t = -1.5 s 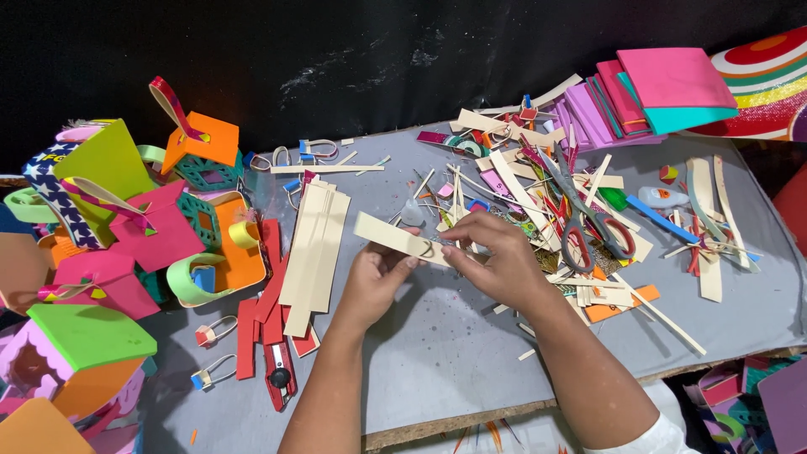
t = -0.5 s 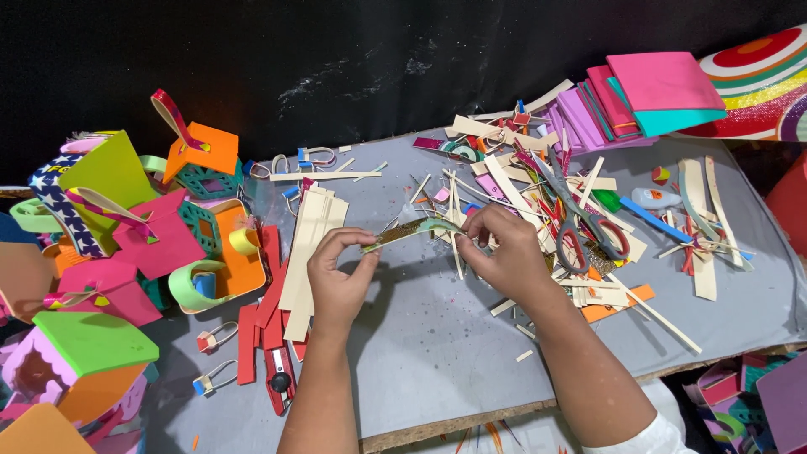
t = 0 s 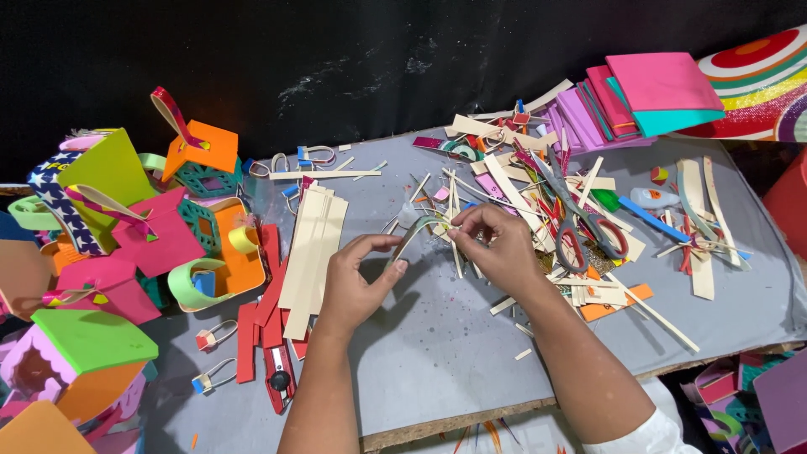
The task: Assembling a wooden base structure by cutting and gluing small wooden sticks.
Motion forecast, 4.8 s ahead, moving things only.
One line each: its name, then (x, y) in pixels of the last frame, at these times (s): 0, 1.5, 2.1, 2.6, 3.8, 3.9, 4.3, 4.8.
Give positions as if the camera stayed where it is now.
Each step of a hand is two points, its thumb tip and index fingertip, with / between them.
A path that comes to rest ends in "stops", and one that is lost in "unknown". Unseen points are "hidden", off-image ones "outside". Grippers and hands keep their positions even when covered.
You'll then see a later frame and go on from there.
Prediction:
wide cream strip with small loop and glitter back: (421, 223) (418, 244) (420, 242) (419, 242) (431, 236) (427, 237) (416, 240) (406, 248)
left hand: (403, 261)/(401, 242) (403, 271)/(400, 252) (403, 271)/(399, 254) (403, 270)/(400, 252) (389, 258)/(396, 239) (348, 235)/(386, 230) (433, 275)/(400, 229) (425, 272)/(394, 222)
right hand: (454, 233)/(464, 237) (438, 264)/(435, 249) (439, 264)/(436, 252) (438, 264)/(434, 250) (453, 244)/(441, 237) (448, 245)/(438, 238) (429, 257)/(427, 253) (422, 264)/(420, 261)

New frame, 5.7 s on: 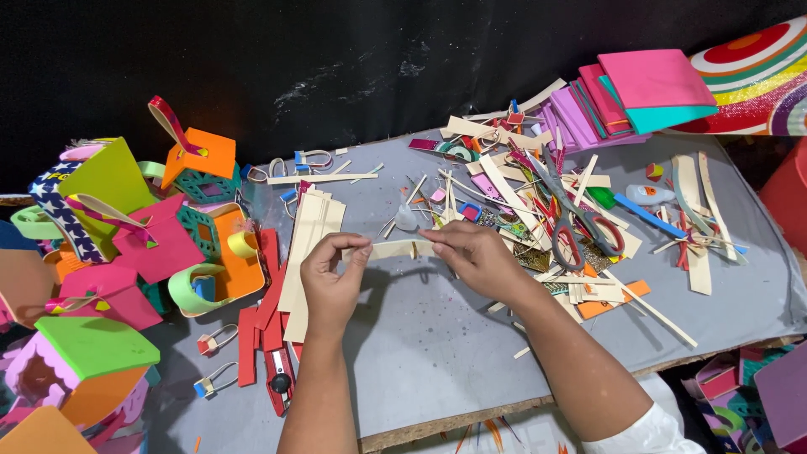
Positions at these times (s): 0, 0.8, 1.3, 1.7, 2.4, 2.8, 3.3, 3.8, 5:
wide cream strip with small loop and glitter back: (403, 248) (431, 231) (409, 243) (412, 245) (415, 251) (415, 251) (415, 250) (417, 227) (277, 244)
left hand: (368, 244)/(368, 243) (401, 269)/(398, 258) (397, 273)/(384, 248) (402, 279)/(393, 249) (401, 283)/(396, 251) (401, 284)/(397, 252) (399, 284)/(398, 250) (399, 275)/(388, 243) (262, 233)/(259, 234)
right hand: (435, 242)/(419, 232) (453, 234)/(455, 228) (437, 260)/(431, 235) (440, 263)/(427, 228) (443, 270)/(428, 232) (445, 270)/(427, 232) (443, 269)/(428, 231) (449, 262)/(438, 221) (457, 231)/(454, 221)

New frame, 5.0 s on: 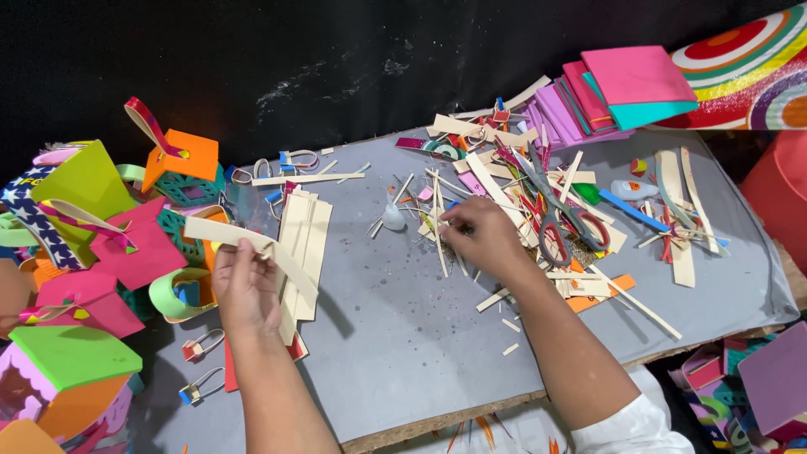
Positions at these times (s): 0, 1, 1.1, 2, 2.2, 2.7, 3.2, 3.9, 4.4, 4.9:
wide cream strip with small loop and glitter back: (262, 246) (379, 274) (377, 272) (372, 269) (364, 267) (354, 260) (355, 258) (358, 259) (362, 265) (317, 251)
thin cream and mint strip: hidden (440, 195) (440, 195) (440, 195) (441, 195) (452, 199) (451, 201) (464, 184) (476, 168) (421, 241)
long curved thin cream offcut: hidden hidden hidden hidden hidden hidden hidden (387, 179) (424, 212) (416, 213)
left hand: (246, 236)/(243, 237) (365, 257)/(349, 240) (355, 254)/(338, 234) (370, 270)/(371, 275) (361, 266)/(360, 270) (349, 266)/(347, 261) (353, 264)/(354, 257) (365, 266)/(352, 253) (364, 280)/(346, 250) (323, 255)/(324, 231)
right hand: (444, 230)/(441, 219) (460, 219)/(458, 214) (462, 216)/(460, 212) (450, 227)/(445, 221) (464, 215)/(461, 210) (486, 202)/(482, 197) (448, 206)/(446, 200) (427, 185)/(429, 182) (483, 189)/(490, 186) (440, 232)/(428, 231)

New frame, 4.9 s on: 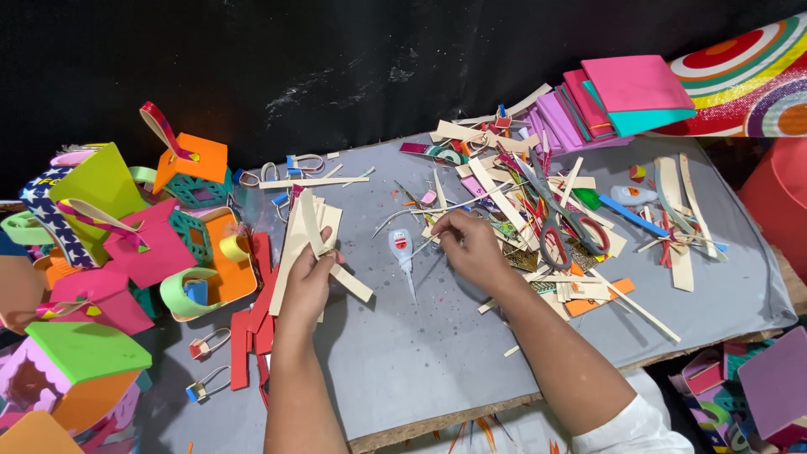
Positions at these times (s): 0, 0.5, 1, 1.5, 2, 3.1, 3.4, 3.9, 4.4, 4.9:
wide cream strip with small loop and glitter back: (323, 252) (305, 245) (307, 243) (320, 245) (331, 247) (366, 247) (365, 246) (371, 252) stops
thin cream and mint strip: (425, 243) (387, 282) (410, 201) (403, 193) hidden (396, 254) (396, 254) (397, 260) stops
small translucent glue bottle: (401, 247) (393, 246) (402, 226) (405, 217) stops
left hand: (329, 256)/(330, 234) (308, 251)/(318, 232) (314, 246)/(307, 227) (325, 245)/(328, 230) (337, 248)/(343, 235) (359, 263)/(358, 232) (353, 255)/(359, 230) (357, 259)/(365, 235) (362, 260)/(375, 238) (362, 259)/(372, 235)
right hand: (443, 235)/(432, 234) (418, 262)/(397, 272) (406, 230)/(399, 219) (409, 232)/(410, 213) (483, 211)/(485, 192) (421, 260)/(407, 260) (424, 260)/(409, 260) (419, 267)/(402, 254) (403, 274)/(400, 266) (404, 268)/(397, 262)

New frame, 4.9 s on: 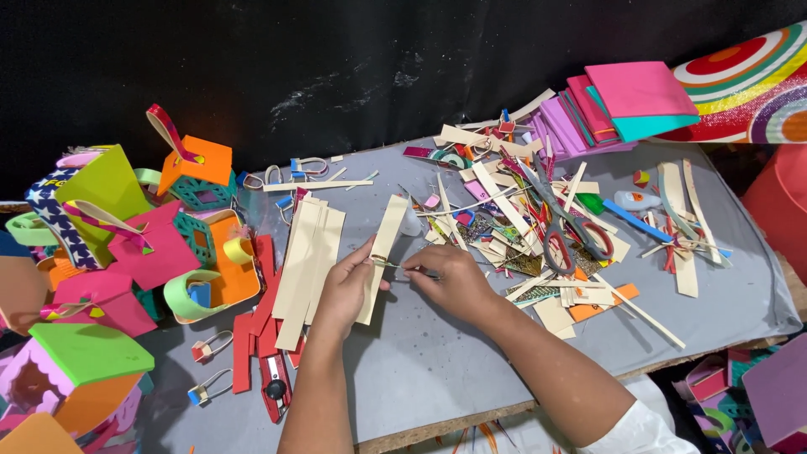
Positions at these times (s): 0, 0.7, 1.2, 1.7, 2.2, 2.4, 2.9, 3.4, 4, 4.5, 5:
wide cream strip with small loop and glitter back: (380, 259) (328, 235) (353, 243) (396, 251) (388, 250) (381, 245) (384, 245) (382, 245) (375, 248) (367, 256) (335, 252)
thin cream and mint strip: (396, 266) (405, 245) (421, 283) (425, 294) (417, 303) (414, 297) (403, 273) (411, 266) (409, 269) (417, 261) (393, 241)
left hand: (366, 264)/(377, 239) (325, 263)/(305, 218) (366, 267)/(368, 244) (412, 293)/(410, 271) (406, 284)/(400, 273) (400, 276)/(394, 270) (398, 274)/(395, 270) (401, 271)/(398, 248) (401, 287)/(364, 221) (388, 274)/(355, 220) (365, 259)/(328, 220)
right hand: (408, 272)/(402, 267) (422, 251)/(413, 250) (421, 279)/(406, 260) (413, 283)/(412, 270) (410, 292)/(406, 276) (408, 299)/(401, 274) (411, 282)/(408, 266) (418, 267)/(413, 262) (418, 267)/(414, 266) (455, 244)/(450, 231) (581, 249)/(588, 242)

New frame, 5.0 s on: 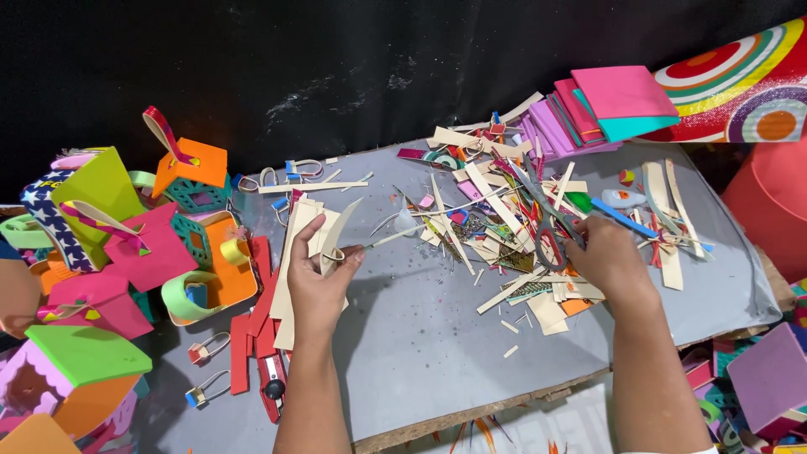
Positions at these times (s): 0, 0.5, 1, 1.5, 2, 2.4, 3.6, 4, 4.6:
wide cream strip with small loop and glitter back: (332, 250) (320, 247) (298, 251) (341, 254) (347, 254) (348, 253) (346, 260) (363, 260) (371, 263)
thin cream and mint strip: (388, 238) (378, 231) (363, 213) (398, 231) (399, 234) (399, 234) (383, 248) (398, 252) (408, 251)
gray and red scissors: (555, 217) (551, 234) (436, 291) (432, 287) (432, 286) (433, 286) (533, 220) stops
left hand: (362, 256)/(324, 218) (354, 252)/(320, 224) (335, 241)/(299, 220) (375, 251)/(341, 227) (381, 252)/(347, 230) (382, 253)/(348, 231) (384, 254)/(378, 248) (395, 259)/(387, 249) (356, 247)/(383, 247)
right hand: (570, 245)/(577, 237) (566, 217)/(542, 207) (441, 320)/(444, 307) (435, 314)/(439, 308) (434, 313)/(439, 307) (434, 310)/(441, 306) (472, 244)/(465, 231) (403, 263)/(400, 260) (418, 253)/(415, 239)

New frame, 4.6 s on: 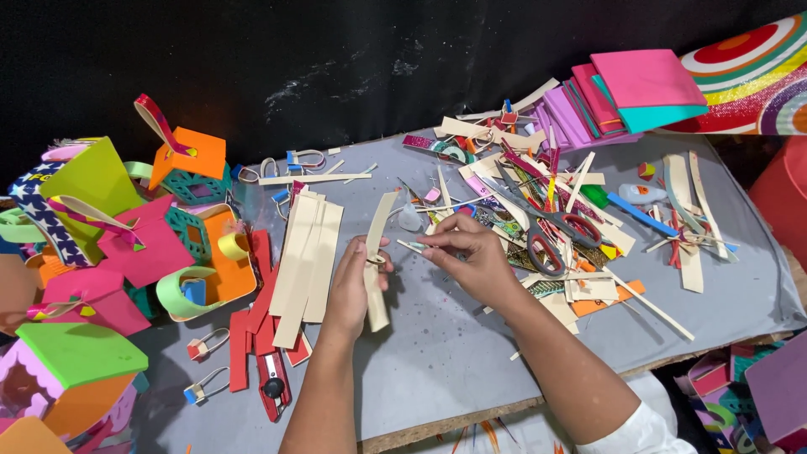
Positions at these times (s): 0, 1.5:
wide cream strip with small loop and glitter back: (375, 260) (408, 248)
thin cream and mint strip: (412, 248) (434, 256)
left hand: (358, 243)/(387, 243) (400, 252)/(410, 232)

